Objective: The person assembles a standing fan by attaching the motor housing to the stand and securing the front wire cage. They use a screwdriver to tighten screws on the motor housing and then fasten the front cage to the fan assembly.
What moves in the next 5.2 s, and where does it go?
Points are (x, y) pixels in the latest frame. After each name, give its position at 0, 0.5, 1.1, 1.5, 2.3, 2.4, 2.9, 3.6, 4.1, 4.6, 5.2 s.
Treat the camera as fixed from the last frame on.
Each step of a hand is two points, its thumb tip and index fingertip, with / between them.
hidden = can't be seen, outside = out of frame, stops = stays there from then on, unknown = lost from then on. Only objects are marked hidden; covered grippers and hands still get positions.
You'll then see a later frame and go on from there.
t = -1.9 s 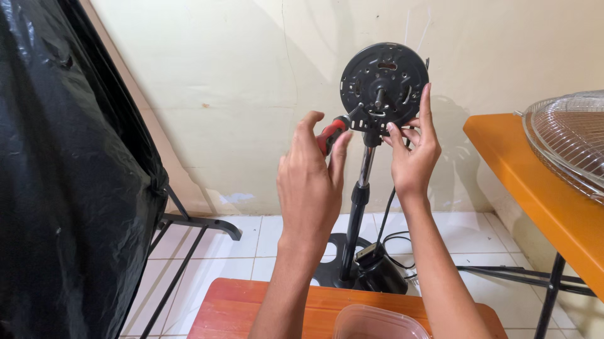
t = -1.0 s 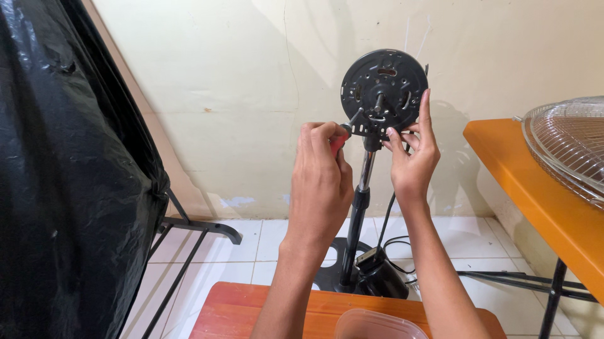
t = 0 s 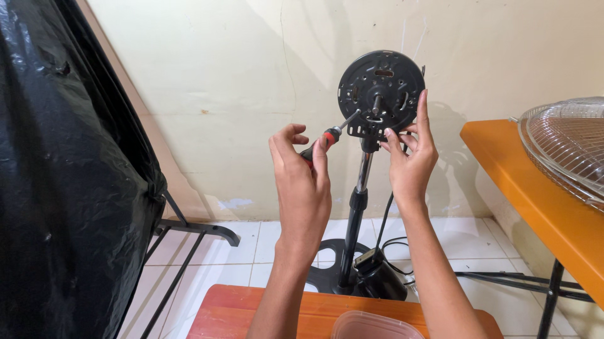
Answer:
left hand: (320, 141)/(302, 128) (340, 142)/(327, 130) (334, 144)/(323, 126) (338, 143)/(333, 130) (337, 149)/(338, 124) (337, 148)/(339, 123) (343, 141)/(319, 120) (332, 148)/(325, 144) (346, 147)/(341, 139) (337, 139)/(330, 132) (335, 145)/(334, 137)

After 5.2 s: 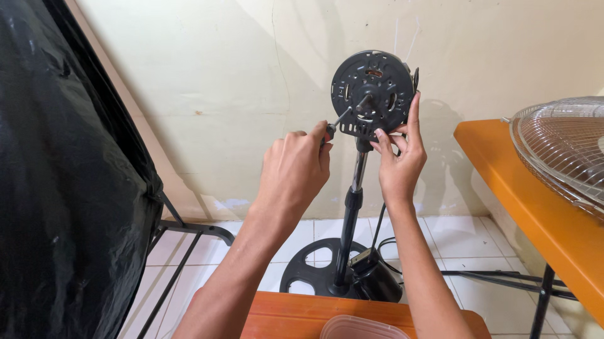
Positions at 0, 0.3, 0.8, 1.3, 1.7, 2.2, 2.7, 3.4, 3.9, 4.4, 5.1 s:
red and black screwdriver: (327, 133) (324, 134) (324, 132) (322, 131) (319, 130) (321, 129) (319, 132) (332, 140) (342, 151) (331, 147) (329, 150)
black fan motor head with round plate: (373, 94) (374, 96) (374, 96) (373, 97) (373, 99) (375, 97) (377, 100) (367, 103) (372, 108) stops
left hand: (325, 144)/(323, 136) (331, 136)/(330, 113) (322, 138)/(329, 123) (327, 136)/(329, 119) (333, 128)/(322, 153) (328, 141)/(303, 149) (333, 127)/(326, 146) (333, 141)/(339, 132) (345, 157)/(348, 134) (341, 143)/(342, 124) (332, 154)/(335, 136)
right hand: (379, 133)/(420, 94) (379, 134)/(421, 96) (379, 134)/(417, 99) (378, 134)/(417, 98) (379, 137)/(415, 101) (378, 136)/(412, 98) (381, 139)/(411, 104) (350, 69)/(359, 69) (360, 72)/(361, 71) (350, 69)/(360, 68) (353, 69)/(360, 72)

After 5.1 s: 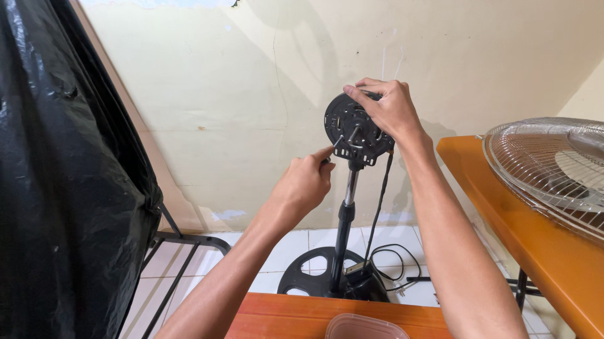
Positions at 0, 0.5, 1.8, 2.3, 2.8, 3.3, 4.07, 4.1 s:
red and black screwdriver: (326, 160) (322, 158) (308, 76) (288, 164) (327, 239) (313, 251) (324, 281) (323, 280)
clear plastic container: (366, 331) (366, 331) (366, 331) (366, 331) (366, 331) (352, 288) (361, 280) (360, 279)
U-shaped metal bracket: hidden hidden hidden hidden outside (353, 317) (350, 266) (350, 265)
left hand: (328, 164)/(331, 148) (327, 171)/(331, 144) (314, 67)/(313, 76) (294, 168)/(299, 166) (343, 252)/(322, 243) (324, 265)/(315, 250) (328, 276)/(324, 262) (328, 275)/(324, 261)
right hand: (346, 90)/(353, 92) (348, 87)/(352, 92) (380, 76)/(352, 98) (391, 134)/(410, 104) (370, 314)/(357, 276) (363, 269)/(364, 253) (362, 301)/(350, 283) (363, 299)/(352, 282)

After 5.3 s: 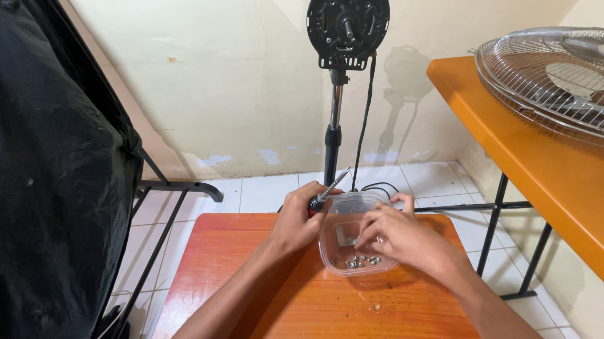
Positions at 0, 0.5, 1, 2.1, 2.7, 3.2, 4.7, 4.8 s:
red and black screwdriver: (318, 200) (321, 206) (321, 205) (319, 203) (317, 200) (317, 206) (362, 68) (365, 67)
clear plastic container: (357, 233) (361, 228) (360, 228) (360, 226) (360, 225) (360, 242) (366, 213) hidden
small silver screw: hidden hidden hidden hidden hidden (361, 247) (419, 37) (416, 41)
U-shaped metal bracket: (347, 235) (349, 229) (349, 234) (345, 240) (354, 240) (359, 258) hidden hidden
left hand: (323, 205)/(337, 192) (321, 209)/(339, 184) (321, 207)/(339, 183) (325, 204)/(336, 183) (320, 203)/(328, 189) (321, 215)/(333, 204) (366, 68)/(373, 57) (368, 70)/(376, 59)
right hand: (366, 251)/(359, 249) (371, 245)/(356, 241) (365, 253)/(355, 246) (365, 258)/(355, 245) (367, 259)/(355, 250) (368, 251)/(366, 247) (424, 42)/(425, 31) (421, 46)/(422, 34)

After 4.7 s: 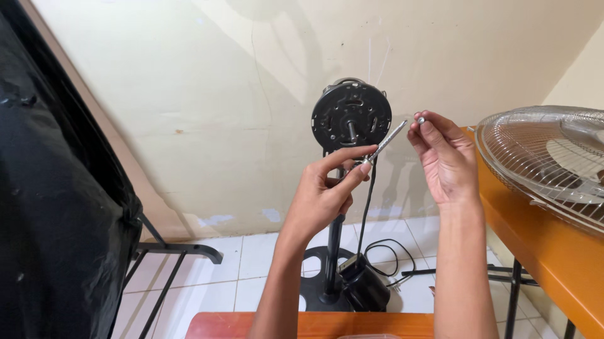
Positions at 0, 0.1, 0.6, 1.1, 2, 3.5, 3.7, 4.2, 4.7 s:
red and black screwdriver: (363, 164) (366, 163) (370, 163) (365, 165) (367, 173) (355, 154) (354, 152) (356, 140) (353, 138)
small silver screw: (421, 121) (418, 122) (425, 126) (413, 132) (414, 137) (368, 109) (368, 108) stops
left hand: (368, 168)/(375, 151) (369, 168)/(378, 152) (373, 169)/(382, 152) (367, 170)/(374, 155) (367, 180)/(377, 161) (356, 172)/(350, 144) (352, 174)/(351, 140) (356, 163)/(347, 130) (355, 163)/(345, 141)
right hand: (427, 126)/(427, 115) (423, 129)/(424, 116) (430, 131)/(427, 121) (417, 138)/(416, 128) (422, 138)/(413, 135) (379, 129)/(368, 116) (375, 132)/(368, 116) (374, 134)/(374, 113) (371, 133)/(372, 111)

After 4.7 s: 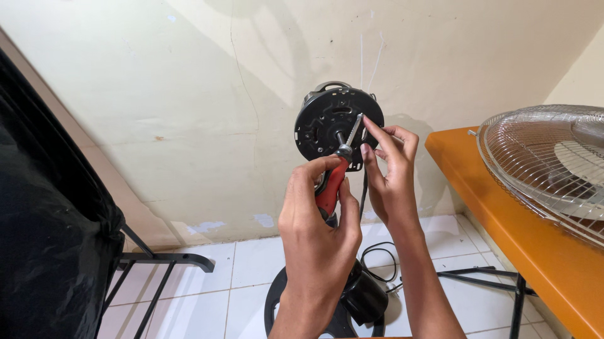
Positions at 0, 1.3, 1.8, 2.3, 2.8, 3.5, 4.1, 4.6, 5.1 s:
red and black screwdriver: (342, 158) (288, 149) (287, 149) (289, 151) (291, 154) (294, 154) (299, 158) (297, 157) (294, 159)
small silver screw: (361, 116) (335, 121) (335, 120) (337, 122) (340, 123) stops
left hand: (344, 185)/(333, 162) (284, 162)/(262, 153) (262, 161)/(239, 154) (269, 161)/(249, 149) (281, 173)/(255, 150) (279, 182)/(250, 154) (291, 181)/(264, 138) (290, 174)/(261, 138) (278, 167)/(251, 135)
right hand: (364, 144)/(364, 120) (349, 156)/(358, 121) (350, 157)/(360, 120) (352, 157)/(363, 121) (355, 158)/(366, 121) (355, 158)/(347, 123) (357, 159)/(351, 117) (356, 158)/(351, 117) (355, 164)/(349, 118)

